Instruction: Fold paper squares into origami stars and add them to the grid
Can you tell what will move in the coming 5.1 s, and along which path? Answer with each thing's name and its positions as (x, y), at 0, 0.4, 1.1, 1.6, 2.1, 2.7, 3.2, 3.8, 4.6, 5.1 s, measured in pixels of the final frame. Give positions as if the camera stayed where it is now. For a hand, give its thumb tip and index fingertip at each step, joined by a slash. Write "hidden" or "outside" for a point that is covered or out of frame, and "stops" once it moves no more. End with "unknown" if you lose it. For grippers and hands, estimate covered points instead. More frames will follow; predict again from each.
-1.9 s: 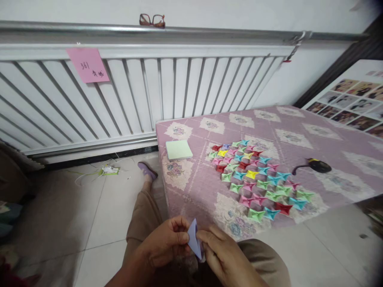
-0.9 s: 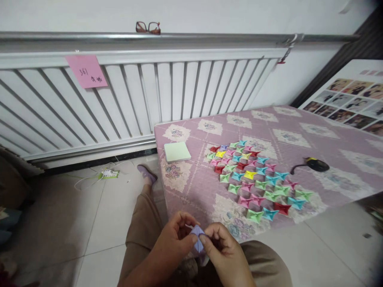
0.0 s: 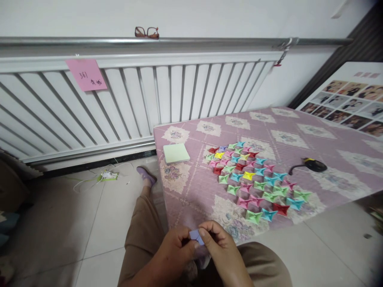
lavender paper origami star: (196, 237) (197, 235) (196, 232) (200, 226) stops
left hand: (198, 243)/(198, 249) (195, 241)/(191, 248) (195, 233)/(193, 238) (191, 243)/(197, 231) (206, 259)/(203, 232) (205, 260)/(204, 232) (197, 222)/(199, 220) (196, 222)/(198, 222) (198, 224)/(197, 225) (195, 227)/(193, 229)
right hand: (199, 227)/(199, 234) (199, 225)/(201, 238) (198, 225)/(198, 233) (201, 220)/(202, 226) (204, 221)/(201, 222) (204, 222)/(202, 223) (205, 223)/(203, 223) (208, 227)/(206, 227) (206, 226)/(205, 231) (208, 231)/(203, 230)

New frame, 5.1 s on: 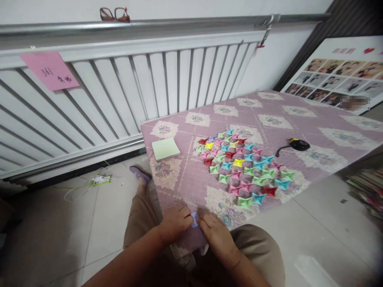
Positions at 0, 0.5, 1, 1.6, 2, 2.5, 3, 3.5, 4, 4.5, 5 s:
left hand: (190, 221)/(188, 222) (191, 224)/(196, 219) (191, 233)/(195, 220) (189, 225)/(193, 222) (190, 227)/(194, 221) (190, 216)/(191, 220) (188, 216)/(190, 216) (188, 219)/(189, 220) (189, 224)/(189, 225) (188, 223)/(188, 225) (188, 218)/(187, 223)
right hand: (202, 223)/(197, 223) (204, 228)/(195, 221) (203, 236)/(193, 225) (197, 229)/(193, 218) (197, 225)/(194, 219) (198, 220)/(195, 223) (197, 218)/(196, 220) (198, 225)/(192, 219) (196, 226)/(191, 217) (196, 224)/(194, 222) (196, 220)/(195, 223)

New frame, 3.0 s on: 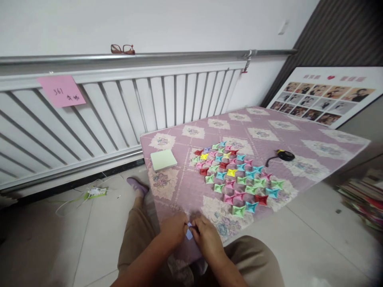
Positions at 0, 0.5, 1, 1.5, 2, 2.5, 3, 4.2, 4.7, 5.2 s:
left hand: (185, 226)/(186, 226) (185, 228)/(186, 230) (186, 234)/(186, 235) (185, 232)/(185, 236) (185, 228)/(184, 233) (184, 226)/(182, 229) (185, 227)/(182, 228) (185, 228)/(178, 220) (182, 230)/(178, 224) (182, 229)/(182, 227)
right hand: (194, 227)/(193, 229) (194, 234)/(188, 229) (193, 236)/(188, 227) (193, 234)/(190, 232) (192, 230)/(191, 232) (192, 226)/(194, 232) (192, 226)/(195, 232) (192, 227)/(195, 227) (196, 227)/(197, 228) (196, 232)/(195, 231)

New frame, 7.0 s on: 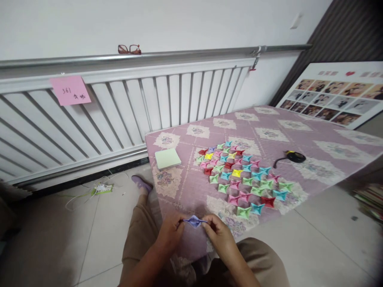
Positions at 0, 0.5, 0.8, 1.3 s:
right hand: (203, 222)/(202, 223) (198, 228)/(193, 223) (194, 223)/(191, 223) (204, 225)/(198, 217)

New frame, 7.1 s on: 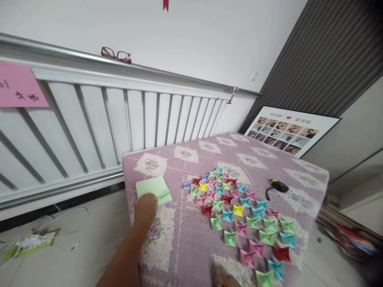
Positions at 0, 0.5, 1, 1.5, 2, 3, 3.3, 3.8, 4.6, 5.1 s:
light green paper square: (153, 190) (153, 190) (185, 232) (195, 255) (192, 262) (192, 259) stops
left hand: (155, 200)/(155, 203) (154, 196)/(155, 200) (182, 250)/(183, 252) (187, 280)/(190, 271) unknown

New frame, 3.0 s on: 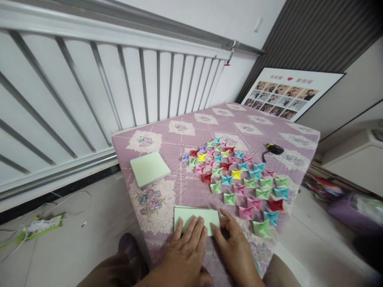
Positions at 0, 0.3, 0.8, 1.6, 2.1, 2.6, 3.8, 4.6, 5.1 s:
left hand: (208, 275)/(207, 229) (208, 276)/(207, 228) (212, 278)/(206, 225) (209, 275)/(206, 226) (208, 274)/(205, 225) (209, 276)/(205, 226) (179, 265)/(187, 233) (169, 252)/(178, 238) (169, 251)/(178, 236)
right hand: (215, 225)/(219, 210) (215, 225)/(217, 212) (214, 222)/(216, 212) (214, 223)/(215, 212) (214, 222)/(215, 211) (217, 221)/(219, 210) (194, 228)/(200, 230) (219, 231)/(220, 233) (190, 264)/(189, 231)

